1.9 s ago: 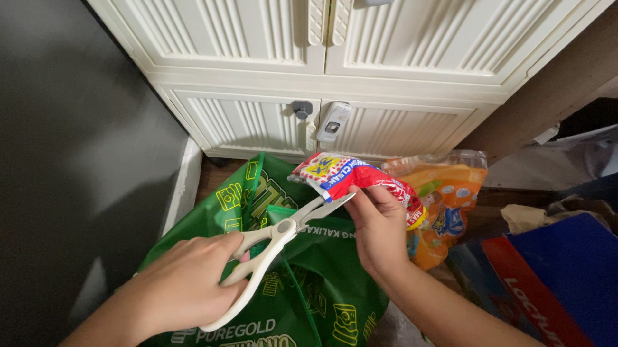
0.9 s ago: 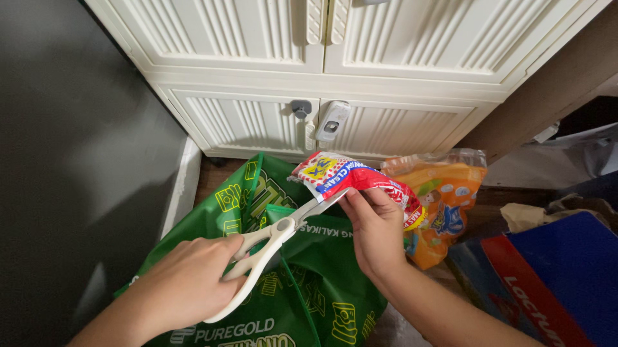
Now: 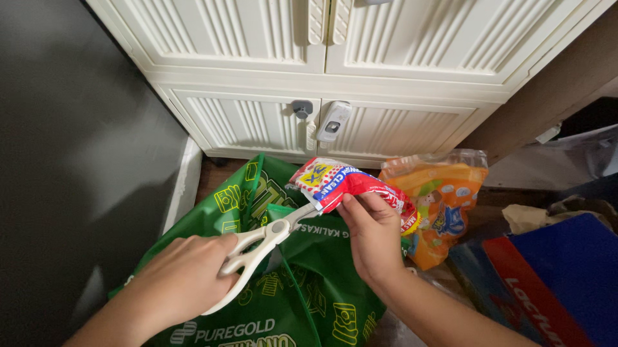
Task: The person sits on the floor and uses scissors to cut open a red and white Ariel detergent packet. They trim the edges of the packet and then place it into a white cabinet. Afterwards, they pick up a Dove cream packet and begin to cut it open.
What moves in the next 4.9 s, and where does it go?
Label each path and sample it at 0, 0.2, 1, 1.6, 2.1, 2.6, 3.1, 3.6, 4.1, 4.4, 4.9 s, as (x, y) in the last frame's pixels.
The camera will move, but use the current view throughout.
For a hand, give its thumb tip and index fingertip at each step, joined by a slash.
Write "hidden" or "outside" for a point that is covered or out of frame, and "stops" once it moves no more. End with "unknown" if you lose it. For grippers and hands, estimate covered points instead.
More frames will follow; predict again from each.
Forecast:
white-handled scissors: (276, 230) (273, 231) (281, 235) (277, 236) (278, 236) (240, 240) (253, 161) (246, 142) (231, 122) (223, 110) (259, 209)
strip of red and white Ariel sachets: (381, 198) (380, 198) (371, 201) (367, 204) (367, 205) (371, 202) (360, 210) (323, 223) (295, 226) (332, 219) (378, 203)
single red and white Ariel sachet: (326, 180) (325, 181) (316, 182) (311, 186) (312, 187) (316, 183) (310, 193) (297, 197) (294, 181) (288, 161) (369, 145)
left hand: (242, 278)/(232, 261) (238, 277)/(231, 259) (249, 288)/(239, 271) (246, 288)/(233, 269) (238, 288)/(235, 268) (200, 295)/(200, 268) (258, 208)/(254, 203) (280, 202)/(284, 187) (263, 186)/(274, 170) (252, 167)/(250, 154) (233, 269)/(242, 260)
right hand: (348, 198)/(349, 194) (348, 198)/(351, 201) (341, 205)/(340, 194) (334, 211)/(332, 194) (336, 212)/(333, 195) (343, 204)/(344, 194) (337, 221)/(335, 209) (347, 269)/(333, 260) (344, 208)/(338, 195) (367, 198)/(355, 174) (406, 189)/(390, 158)

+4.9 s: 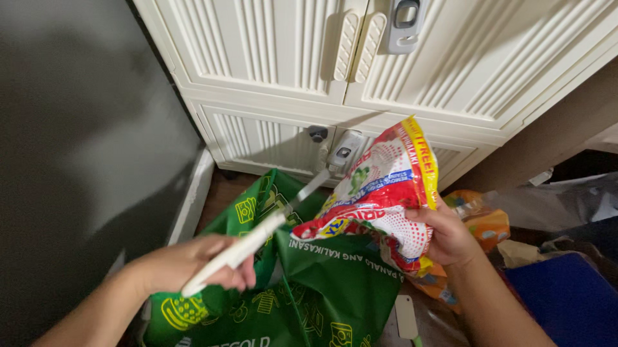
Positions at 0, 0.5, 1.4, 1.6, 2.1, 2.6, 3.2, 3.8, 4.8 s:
white-handled scissors: (269, 225) (281, 183) (306, 185) (296, 170) (304, 296) (316, 274) stops
strip of red and white Ariel sachets: (381, 227) (354, 203) (311, 219) (310, 219) (319, 206) stops
single red and white Ariel sachet: (377, 172) (378, 161) (357, 245) (366, 246) (383, 220) (392, 225) (387, 228) (390, 227) (393, 230)
left hand: (241, 281)/(250, 273) (323, 244)/(304, 219) (292, 233)/(284, 206) (292, 222)/(282, 194) outside (298, 346)/(300, 326) (297, 327)/(297, 301) (296, 322)/(294, 309) (292, 331)/(290, 317)
right hand: (409, 215)/(395, 185) (359, 202)/(375, 166) (363, 253)/(345, 248) (356, 243)/(343, 236) (361, 218)/(343, 196) (358, 225)/(344, 200) (362, 233)/(339, 207) (361, 233)/(341, 203) (355, 233)/(345, 206)

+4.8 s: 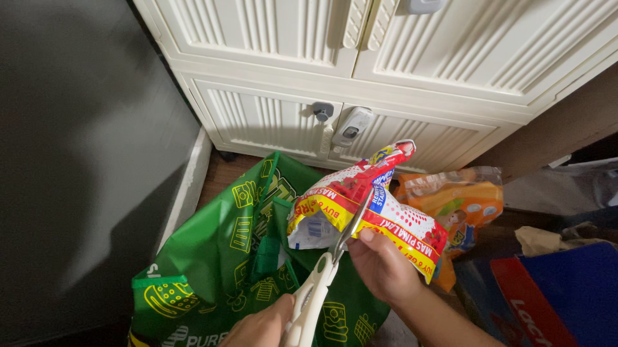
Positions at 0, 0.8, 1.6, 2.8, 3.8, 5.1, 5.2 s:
white-handled scissors: (324, 268) (303, 259) (314, 278) (313, 273) (302, 278) (308, 293) (314, 289)
strip of red and white Ariel sachets: (330, 195) (321, 211) (357, 201) (356, 202) (348, 208) (331, 228) (324, 233)
single red and white Ariel sachet: (408, 227) (393, 215) (418, 216) (409, 227) (405, 229) (393, 239) (387, 244)
left hand: (294, 326)/(292, 310) (273, 323)/(274, 273) (286, 338)/(283, 289) (281, 339)/(280, 285) (278, 338)/(277, 287) (287, 339)/(289, 291) (291, 339)/(295, 289)
right hand: (365, 229)/(354, 198) (434, 193)/(380, 186) (418, 227)/(394, 185) (412, 235)/(385, 191) (402, 245)/(382, 206) (393, 264)/(372, 221) (391, 269)/(368, 229)

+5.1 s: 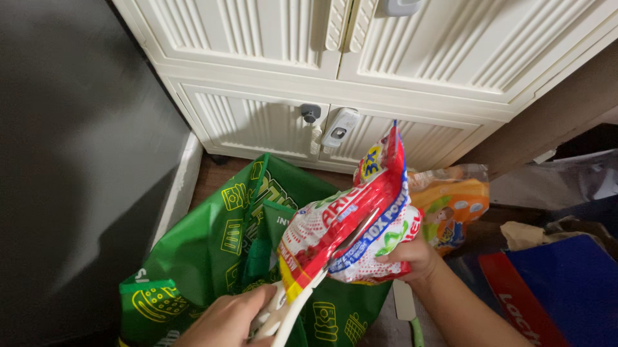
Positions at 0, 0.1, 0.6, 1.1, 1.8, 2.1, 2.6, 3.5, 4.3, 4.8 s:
white-handled scissors: (301, 291) (307, 287) (307, 274) (305, 262) (305, 283) (315, 272) (319, 267) (315, 240) (292, 47) (296, 90)
strip of red and white Ariel sachets: (323, 227) (317, 231) (307, 232) (307, 224) (311, 234) (311, 234) (312, 232) (307, 204) (318, 177) (318, 177)
single red and white Ariel sachet: (384, 236) (378, 241) (375, 238) (369, 220) (373, 230) (374, 230) (373, 232) (370, 206) outside outside
left hand: (281, 337)/(283, 290) (285, 337)/(289, 288) (279, 332)/(286, 282) (276, 314)/(284, 263) (284, 320)/(290, 276) (286, 325)/(289, 283) (291, 326)/(293, 288) (290, 301)/(295, 272) (281, 150)/(289, 118) (286, 167)/(292, 148)
right hand: (384, 260)/(364, 219) (383, 266)/(360, 227) (378, 261)/(350, 227) (384, 211)/(355, 194) (392, 222)/(354, 201) (394, 228)/(355, 206) (393, 226)/(352, 207) (379, 188)/(354, 184) outside outside

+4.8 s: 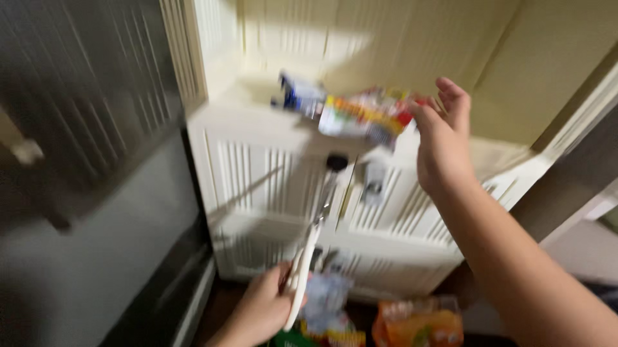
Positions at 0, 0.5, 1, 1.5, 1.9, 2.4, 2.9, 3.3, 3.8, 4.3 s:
white-handled scissors: (309, 241) (295, 283) (285, 280) (268, 264) (298, 290) (274, 260) (252, 256) (260, 249) (250, 255) outside
strip of red and white Ariel sachets: (326, 304) (327, 296) (336, 292) (352, 317) outside (304, 311) (313, 313) (305, 304) (355, 293) (385, 277)
left hand: (302, 295)/(305, 280) (294, 325)/(292, 314) (282, 324)/(281, 309) (296, 300)/(292, 288) (304, 338)/(298, 316) (297, 301)/(297, 290) (281, 294)/(280, 282) (284, 291)/(283, 279) (269, 306)/(267, 288) outside
right hand: (418, 108)/(442, 81) (298, 319)/(312, 297) (329, 311)/(333, 308) (406, 281)/(383, 261) (367, 304)/(368, 299) outside (351, 331)/(336, 323) (364, 317)/(342, 319) (376, 303)/(365, 290) (401, 292)/(393, 272)

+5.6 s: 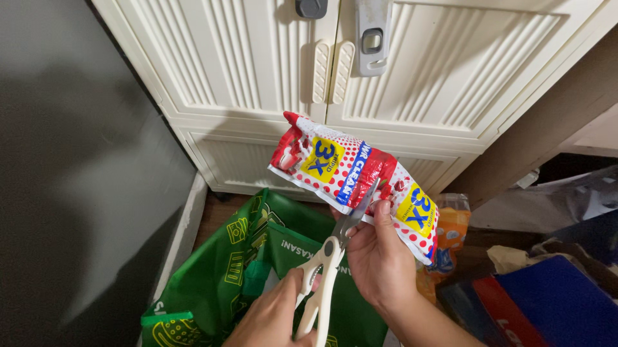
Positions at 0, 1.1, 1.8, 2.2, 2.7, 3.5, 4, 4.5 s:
white-handled scissors: (328, 253) (327, 254) (328, 250) (310, 244) (298, 256) (277, 262) (292, 275) (290, 277)
strip of red and white Ariel sachets: (357, 183) (358, 185) (352, 191) (328, 197) (328, 211) (384, 194) (391, 217) (391, 221)
left hand: (316, 330)/(308, 273) (312, 323)/(306, 279) (315, 328)/(308, 277) (286, 306)/(277, 253) (260, 312)/(263, 254) (236, 317)/(241, 259) (246, 333)/(262, 279) (247, 336)/(256, 300)
right hand: (386, 204)/(371, 184) (385, 205)/(365, 184) (372, 212)/(357, 190) (325, 275)/(303, 258) (378, 176)/(352, 188) (422, 213)/(399, 179) (427, 227)/(399, 188) (425, 228)/(397, 187)

